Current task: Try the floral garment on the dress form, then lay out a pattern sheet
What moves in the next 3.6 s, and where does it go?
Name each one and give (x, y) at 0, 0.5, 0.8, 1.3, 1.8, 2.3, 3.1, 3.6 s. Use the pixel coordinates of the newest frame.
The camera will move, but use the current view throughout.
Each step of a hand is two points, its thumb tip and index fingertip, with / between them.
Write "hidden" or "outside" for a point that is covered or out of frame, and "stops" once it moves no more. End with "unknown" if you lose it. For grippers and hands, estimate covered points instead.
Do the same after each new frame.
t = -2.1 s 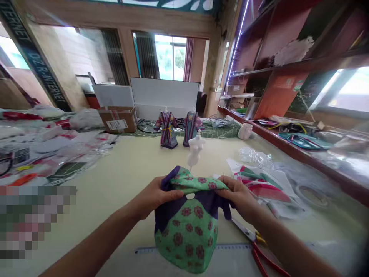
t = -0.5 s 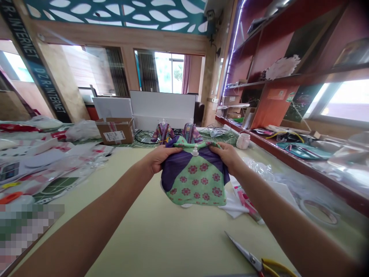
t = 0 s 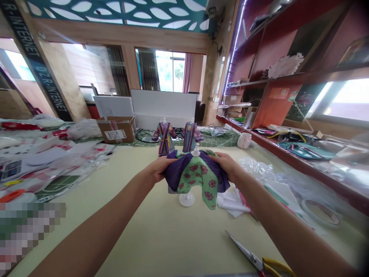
green floral and purple garment: (196, 175) (193, 178) (194, 177) (190, 181) (192, 179) (190, 177) (192, 177) (192, 180)
left hand: (185, 160)/(185, 158) (171, 162)/(167, 159) (182, 174)/(177, 162) (158, 184)/(162, 184) (170, 191)/(172, 189) (161, 195)/(165, 191) (180, 159)/(183, 157) (199, 176)/(183, 144)
right hand: (207, 155)/(208, 157) (214, 169)/(215, 164) (206, 167)/(207, 157) (210, 180)/(207, 179) (203, 149)/(201, 144) (194, 149)/(192, 152) (203, 161)/(199, 163) (198, 161)/(198, 151)

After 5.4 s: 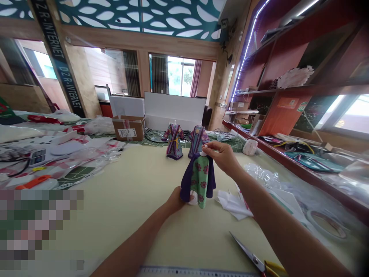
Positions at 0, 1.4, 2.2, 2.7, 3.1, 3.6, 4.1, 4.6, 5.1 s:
green floral and purple garment: (199, 178) (195, 164) (217, 134) (202, 228) (191, 224) (193, 232) (197, 244) (192, 242) (190, 238)
white miniature dress form: (194, 195) (201, 170) stops
left hand: (195, 196)/(193, 191) (189, 147)/(187, 141) (200, 122)/(196, 110) (186, 207)/(188, 203) (173, 199)/(180, 196) (180, 211)/(186, 206) (192, 220)/(199, 221) (184, 213)/(191, 215) (186, 214)/(187, 213)
right hand: (203, 148)/(203, 150) (215, 157)/(213, 157) (261, 128)/(262, 126) (226, 204)/(223, 202) (219, 212)/(217, 209) (214, 214)/(212, 211) (210, 217)/(207, 213) (210, 222)/(206, 217) (208, 228)/(204, 221)

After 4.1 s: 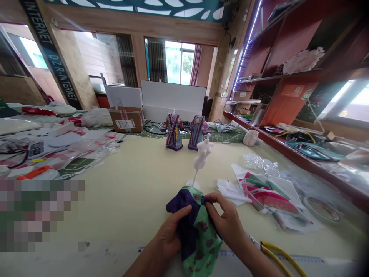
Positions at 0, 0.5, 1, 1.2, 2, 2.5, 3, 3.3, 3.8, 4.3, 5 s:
green floral and purple garment: (196, 227) (192, 226) (189, 223) (187, 221) (186, 221) (185, 221) (181, 221) stops
left hand: (192, 206)/(198, 207) (184, 200)/(191, 202) (186, 200)/(187, 200) (183, 198)/(184, 196) (182, 199)/(184, 192) (179, 199)/(181, 196) (176, 197)/(177, 196) stops
right hand: (209, 203)/(206, 199) (209, 208)/(206, 204) (207, 213)/(203, 207) (206, 215)/(202, 208) (206, 216)/(202, 208) (205, 216)/(201, 208) (203, 217)/(200, 210) (202, 211)/(200, 207) (197, 172)/(197, 170) (195, 170)/(194, 170) (196, 170)/(193, 172)

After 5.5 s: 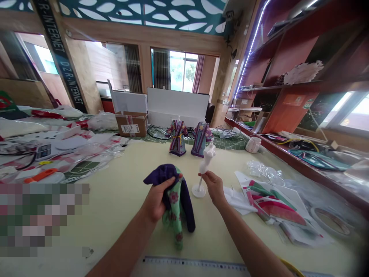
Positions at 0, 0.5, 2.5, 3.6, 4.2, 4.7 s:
green floral and purple garment: (174, 200) (173, 190) (167, 199) (170, 203) stops
scissors with red and yellow handles: (287, 264) (287, 264) hidden (272, 243) stops
left hand: (176, 178)/(179, 174) (177, 182)/(176, 179) (170, 184)/(172, 181) stops

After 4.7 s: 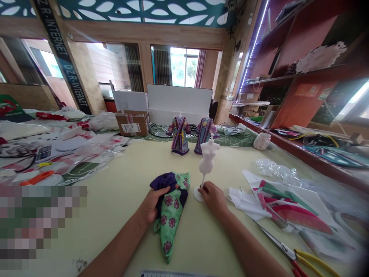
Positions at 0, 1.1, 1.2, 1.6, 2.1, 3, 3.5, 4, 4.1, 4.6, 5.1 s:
green floral and purple garment: (171, 206) (169, 190) (167, 189) (170, 182) (166, 181) stops
white miniature dress form: (206, 164) (205, 166) (201, 166) (198, 164) (199, 165) (194, 154) stops
green and pink printed pattern sheet: (285, 207) (285, 207) (285, 207) (285, 207) (285, 207) (285, 207) (285, 207) (299, 203) (299, 191) (245, 217) (187, 261)
left hand: (173, 187)/(175, 182) (166, 177)/(161, 174) (163, 176)/(152, 170) (182, 201)/(185, 195) (185, 192)/(186, 190) (190, 177)/(190, 176) (182, 198)/(182, 188) (291, 274)/(307, 273) (292, 260)/(298, 250) (242, 193)/(245, 197) (164, 231)/(164, 218)
right hand: (202, 189)/(202, 191) (198, 189)/(198, 191) (195, 189)/(196, 192) (193, 192)/(193, 192) (195, 192)/(193, 192) (198, 193)/(196, 185) (282, 217)/(276, 205) (315, 182)/(314, 190) (323, 166)/(320, 176) (255, 207)/(257, 214) outside

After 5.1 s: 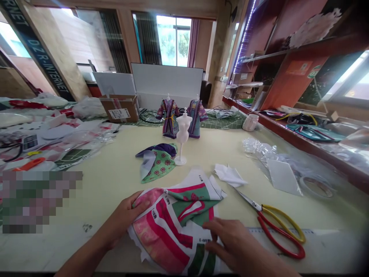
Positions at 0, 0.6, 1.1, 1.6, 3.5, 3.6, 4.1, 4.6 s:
green and pink printed pattern sheet: (176, 219) (176, 222) (181, 211) (202, 225) (216, 218) (214, 216) stops
scissors with red and yellow handles: (261, 209) (261, 209) (261, 209) hidden hidden (278, 197) (283, 195) (283, 195)
left hand: (153, 197)/(155, 190) (150, 196)/(151, 190) (150, 185)/(150, 184) (132, 143)/(129, 141) outside/(213, 240) outside/(215, 243) (190, 250)/(193, 224) (190, 235)/(192, 212)
right hand: (207, 244)/(201, 232) (205, 191)/(208, 185) (226, 166)/(226, 168) (330, 151)/(343, 129) unknown

